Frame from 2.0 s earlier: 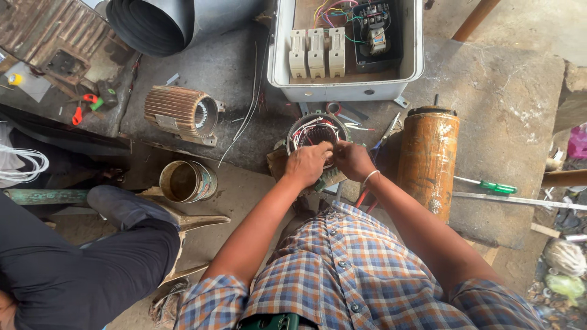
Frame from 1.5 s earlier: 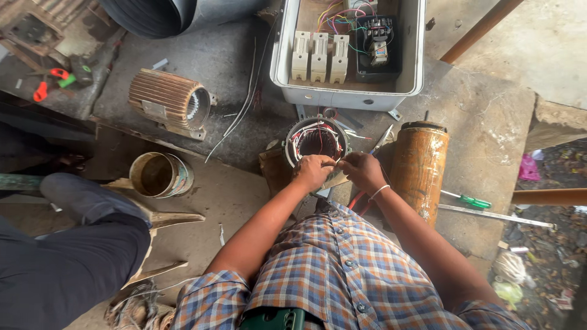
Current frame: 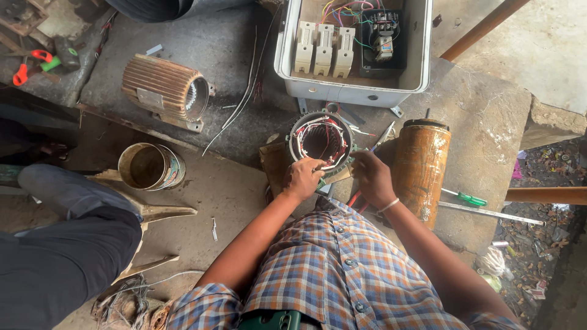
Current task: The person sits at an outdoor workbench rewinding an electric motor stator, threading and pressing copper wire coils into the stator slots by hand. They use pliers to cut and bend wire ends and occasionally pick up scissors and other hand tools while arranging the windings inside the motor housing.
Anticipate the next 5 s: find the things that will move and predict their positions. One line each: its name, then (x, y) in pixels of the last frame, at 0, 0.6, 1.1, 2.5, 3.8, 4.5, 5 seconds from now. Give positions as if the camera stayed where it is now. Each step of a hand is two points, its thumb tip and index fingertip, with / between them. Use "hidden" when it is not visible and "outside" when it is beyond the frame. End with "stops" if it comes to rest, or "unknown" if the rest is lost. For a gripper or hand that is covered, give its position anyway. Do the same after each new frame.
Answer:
blue-handled scissors: (379, 142) (379, 142) (379, 142) (379, 142) (379, 142) (378, 138) (440, 180)
left hand: (321, 171)/(324, 163) (337, 158)/(333, 156) (330, 159)/(331, 155) (332, 158)/(332, 158) (320, 163)/(315, 168) (249, 183)/(248, 184) (324, 183)/(331, 180)
right hand: (355, 163)/(351, 155) (335, 159)/(336, 159) (335, 151)/(332, 149) (338, 154)/(340, 154) (385, 138)/(391, 135) (364, 136)/(384, 130) (461, 177)/(453, 165)

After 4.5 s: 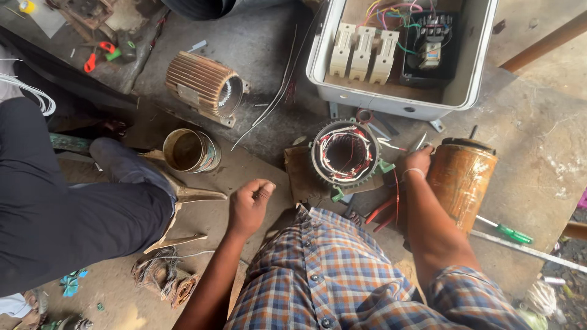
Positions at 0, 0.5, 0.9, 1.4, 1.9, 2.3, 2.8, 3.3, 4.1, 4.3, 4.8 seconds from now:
blue-handled scissors: (413, 152) (471, 212) (373, 230) (389, 213) (392, 206) (382, 235) (363, 217) (361, 237) (359, 227) (386, 257) (380, 213)
left hand: (272, 183)/(272, 183) (349, 190)/(357, 188) (360, 213)/(365, 213) (360, 205)/(368, 206) (359, 203)/(362, 204) (356, 207)/(359, 203) (355, 202)/(356, 198) (360, 204)/(359, 200) (366, 209)/(365, 205) (366, 210)/(370, 210) (364, 204)/(373, 203)
right hand: (401, 145)/(425, 140) (505, 207)/(499, 192) (374, 240)/(382, 232) (363, 217)/(376, 217) (355, 207)/(368, 210) (369, 223)/(383, 222) (357, 200)/(364, 212) (365, 225)/(370, 221) (376, 221)/(384, 215) (393, 249)/(405, 240) (365, 212)/(372, 199)

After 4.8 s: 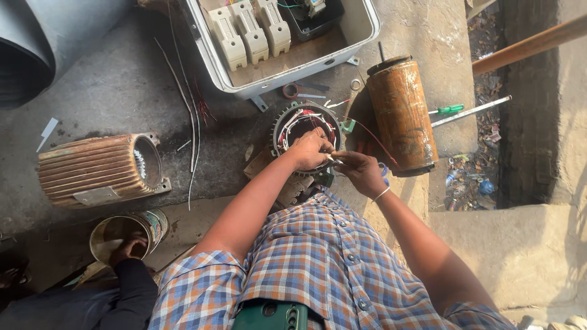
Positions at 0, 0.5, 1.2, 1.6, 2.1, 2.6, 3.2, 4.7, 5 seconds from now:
blue-handled scissors: (361, 166) (359, 189) (373, 184) (371, 154) (369, 140) (387, 177) (370, 184) (339, 180) (375, 185)
right hand: (334, 168)/(332, 154) (349, 169)/(353, 163) (349, 169)/(354, 166) (332, 167)/(337, 161) (339, 164)/(338, 159) (354, 176)/(356, 171) (342, 165)/(345, 156) (328, 156)/(335, 159) (347, 171)/(355, 168)

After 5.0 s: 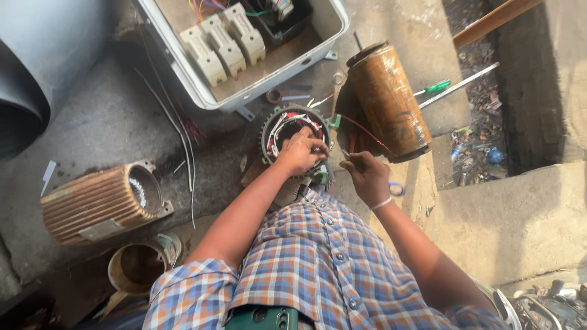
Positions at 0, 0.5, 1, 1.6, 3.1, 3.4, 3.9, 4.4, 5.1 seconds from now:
blue-handled scissors: (374, 174) (379, 170) (363, 177) (356, 144) (366, 125) (372, 129) (361, 169) (351, 173) (350, 158)
left hand: (325, 159)/(326, 155) (323, 160)/(323, 156) (319, 160)/(320, 155) (318, 156)/(320, 150) (329, 156)/(330, 150) (327, 157)/(329, 151) (325, 160)/(327, 153) (314, 160)/(314, 154) (306, 157)/(312, 151)
right hand: (343, 164)/(351, 160) (338, 171)/(345, 167) (336, 165)/(341, 165) (324, 163)/(318, 155) (336, 161)/(338, 157) (340, 159)/(338, 155) (329, 166)/(339, 162) (315, 157)/(324, 161) (312, 162)/(308, 152)

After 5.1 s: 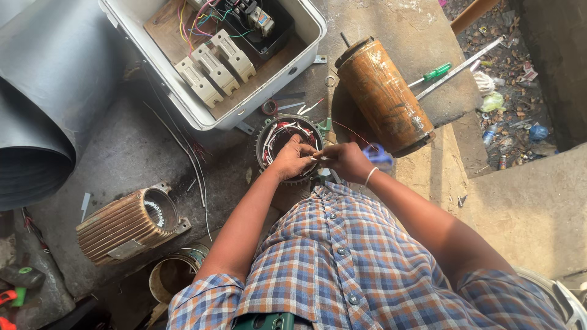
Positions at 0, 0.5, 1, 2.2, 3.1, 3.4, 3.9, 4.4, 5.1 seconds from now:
blue-handled scissors: (358, 157) (359, 140) (339, 179) (357, 188) (371, 179) (370, 169) (370, 178) (361, 169) (383, 179)
left hand: (315, 161)/(321, 154) (318, 160)/(319, 154) (316, 158)/(315, 154) (331, 162)/(333, 159) (320, 164)/(320, 160) (317, 161)/(320, 152) (315, 159)/(324, 158) (330, 151)/(348, 145) (344, 156)/(355, 149)
right hand: (319, 165)/(314, 156) (326, 162)/(320, 154) (329, 164)/(327, 152) (341, 174)/(348, 167) (337, 167)/(346, 160) (339, 162)/(344, 163) (344, 165)/(349, 145) (338, 151)/(341, 150) (365, 160)/(367, 158)

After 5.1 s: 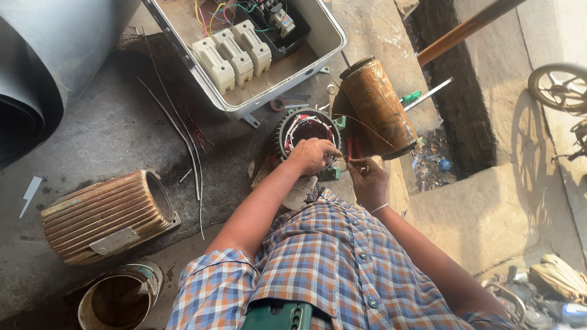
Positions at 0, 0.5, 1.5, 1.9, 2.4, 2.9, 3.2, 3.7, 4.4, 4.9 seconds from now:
blue-handled scissors: (365, 183) (363, 182) (358, 190) (343, 186) (353, 179) (369, 181) (363, 158) (361, 143) (367, 141) (373, 136)
left hand: (329, 162)/(339, 156) (335, 158)/(335, 150) (303, 168)/(305, 162) (300, 171)/(304, 168) (314, 177)/(319, 172) (322, 176)/(325, 172) (313, 175)/(321, 170) (314, 173)/(325, 167) (321, 172)/(329, 171) (324, 169)/(329, 169)
right hand: (350, 165)/(351, 164) (350, 158)/(352, 159) (339, 171)/(339, 165) (330, 176)/(326, 174) (335, 153)/(343, 149) (338, 181)/(340, 178) (331, 179)/(333, 171) (333, 173)/(327, 170) (339, 181)/(340, 175) (342, 180)/(347, 169)

